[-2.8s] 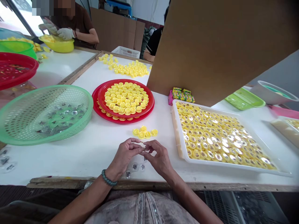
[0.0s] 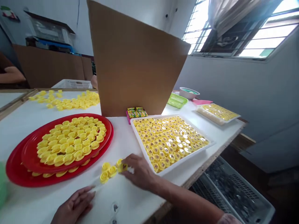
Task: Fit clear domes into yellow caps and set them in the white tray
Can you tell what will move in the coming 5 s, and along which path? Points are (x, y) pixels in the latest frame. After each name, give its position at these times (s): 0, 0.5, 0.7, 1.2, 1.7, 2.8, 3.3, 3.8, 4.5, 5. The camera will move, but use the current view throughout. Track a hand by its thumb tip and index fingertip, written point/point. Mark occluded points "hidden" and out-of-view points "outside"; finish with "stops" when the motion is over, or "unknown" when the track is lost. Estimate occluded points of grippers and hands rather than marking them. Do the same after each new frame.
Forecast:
yellow cap: (124, 167) (156, 120) (155, 121) hidden hidden hidden hidden hidden hidden hidden
yellow cap: (104, 177) (104, 177) (104, 177) (104, 177) (104, 177) (104, 177) (104, 177) (104, 176) (108, 193) (107, 192)
clear plastic dome: (125, 166) (157, 119) (155, 120) hidden hidden hidden hidden hidden hidden hidden
clear plastic dome: (115, 207) (115, 207) (115, 207) (115, 207) (117, 208) (112, 191) (110, 197) (121, 187) (108, 191) (107, 190)
thin white stick: (93, 186) (94, 187) (94, 187) (95, 187) (90, 193) hidden hidden hidden hidden (103, 181)
right hand: (123, 171)/(122, 164) (157, 119)/(157, 117) (155, 118)/(156, 117) (145, 134)/(142, 131) (121, 211)/(117, 215) (113, 189)/(113, 192) (111, 206)/(104, 196) (121, 193)/(116, 186) (111, 192)/(104, 195) (112, 194)/(104, 197)

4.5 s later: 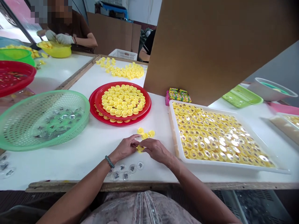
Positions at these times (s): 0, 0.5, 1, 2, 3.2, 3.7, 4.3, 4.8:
yellow cap: (140, 148) (139, 147) (140, 149) (142, 150) (205, 110) hidden hidden hidden
clear plastic dome: (141, 147) (139, 146) (140, 147) (142, 149) (206, 109) hidden hidden hidden
clear plastic dome: (141, 166) (141, 166) (141, 166) (141, 166) (141, 166) (141, 166) (146, 153) (146, 146)
thin white stick: hidden (138, 139) (141, 141) (140, 143) hidden (141, 140) (143, 145) hidden
left hand: (137, 149)/(143, 136) (137, 145)/(143, 137) (142, 144)/(142, 140) (143, 147)/(140, 141) unknown
right hand: (143, 149)/(139, 148) (144, 150)/(138, 149) (142, 150)/(140, 148) (142, 151)/(143, 150) (205, 109)/(207, 107) (184, 120)/(181, 114) (148, 157)/(144, 156) (149, 145)/(147, 146)

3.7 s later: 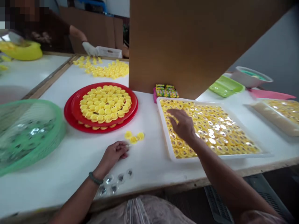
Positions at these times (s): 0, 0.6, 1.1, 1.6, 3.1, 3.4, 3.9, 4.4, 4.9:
yellow cap: (128, 135) (128, 135) (128, 135) (128, 135) (128, 135) (128, 135) (128, 135) (127, 143) (125, 153)
clear plastic dome: (130, 173) (135, 160) (134, 152) (133, 152) (137, 174) (139, 166) (133, 153) (140, 151) (134, 157)
thin white stick: (128, 146) (130, 152) hidden hidden (128, 150) (133, 153) hidden hidden hidden
left hand: (130, 147)/(128, 145) (131, 153)/(133, 150) (131, 153)/(131, 151) (131, 152)/(131, 151) (130, 152)/(130, 150) (134, 155)/(136, 153) (131, 151)/(132, 153) (125, 140)/(135, 134) (125, 156)/(131, 146)
right hand: (171, 119)/(167, 113) (136, 164)/(132, 164) (135, 152)/(134, 153) (135, 152)/(134, 155) (138, 178)/(137, 174) (139, 168)/(138, 166) (134, 157)/(132, 150) (137, 155)/(136, 147) (131, 161)/(130, 153)

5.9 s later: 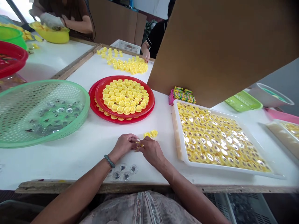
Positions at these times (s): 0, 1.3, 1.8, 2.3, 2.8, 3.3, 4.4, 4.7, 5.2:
yellow cap: (140, 145) (142, 148) (186, 118) hidden hidden hidden hidden hidden hidden
clear plastic dome: (140, 144) (143, 148) (186, 118) hidden hidden hidden hidden hidden hidden
clear plastic dome: (134, 169) (134, 169) (134, 169) (134, 169) (134, 169) (138, 162) (145, 143) (144, 143) (146, 149)
left hand: (141, 144)/(140, 139) (142, 142)/(140, 139) (143, 140)/(139, 138) (143, 141)/(140, 139) (141, 141)/(140, 139) (141, 142)/(140, 140) (144, 144)/(141, 137) (143, 142)/(141, 135) (147, 150)/(146, 140)
right hand: (138, 147)/(139, 147) (144, 152)/(143, 150) (187, 117)/(187, 116) (186, 116)/(183, 113) (173, 135)/(169, 129) (140, 165)/(137, 163) (147, 143)/(146, 144) (147, 143)/(146, 145) (146, 154)/(145, 146)

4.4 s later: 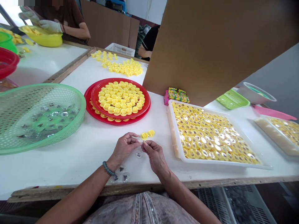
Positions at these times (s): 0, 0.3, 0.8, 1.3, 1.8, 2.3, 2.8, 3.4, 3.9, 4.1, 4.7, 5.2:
yellow cap: (145, 136) (145, 136) (145, 136) (146, 136) (141, 141) (141, 142) (141, 143) (141, 145) (143, 146) (168, 127) hidden hidden
clear plastic dome: (143, 143) (142, 143) (144, 149) (156, 148) (149, 145) (141, 142) (141, 143) (141, 143) (143, 145) (170, 127) hidden hidden
clear plastic dome: (139, 154) (139, 154) (139, 154) (139, 154) (139, 154) (139, 154) (139, 154) (139, 154) (139, 154) (139, 154) (139, 154) (144, 149)
left hand: (141, 144)/(139, 137) (141, 142)/(138, 135) (144, 150)/(144, 140) (148, 139)/(152, 135) (140, 137)/(140, 139) (140, 139)/(141, 140) (142, 139)/(142, 140) (144, 142)/(140, 140) (143, 141)/(141, 138) (142, 139)/(139, 137) (141, 138)/(140, 138) (143, 140)/(144, 141)
right hand: (145, 143)/(144, 144) (145, 143)/(144, 145) (144, 154)/(143, 146) (153, 151)/(154, 146) (147, 148)/(148, 143) (143, 143)/(141, 142) (145, 144)/(140, 141) (144, 144)/(143, 145) (147, 146)/(146, 143) (170, 130)/(171, 125) (165, 135)/(160, 132) (146, 151)/(142, 151)

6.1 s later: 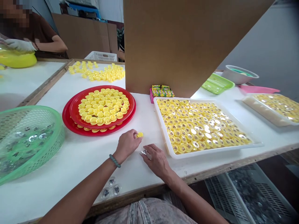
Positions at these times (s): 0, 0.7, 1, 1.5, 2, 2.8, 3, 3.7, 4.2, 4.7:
yellow cap: (140, 135) (137, 148) (137, 149) (137, 152) (137, 154) (138, 150) (162, 130) hidden hidden hidden
clear plastic dome: (145, 152) (137, 148) (136, 148) (137, 151) (138, 153) (139, 150) (164, 130) hidden hidden hidden
left hand: (143, 138)/(139, 136) (138, 151)/(140, 141) (135, 149)/(139, 138) (137, 149)/(138, 142) (139, 151)/(137, 145) (138, 145)/(134, 142) (135, 147)/(132, 146) (137, 149)/(135, 148) (95, 120)/(93, 114) (96, 122)/(95, 112)
right hand: (144, 154)/(142, 149) (142, 149)/(135, 146) (139, 150)/(136, 151) (137, 152)/(135, 151) (137, 155)/(138, 155) (141, 156)/(142, 156) (168, 134)/(166, 130) (180, 113)/(175, 108) (119, 118)/(116, 116) (109, 123)/(108, 114)

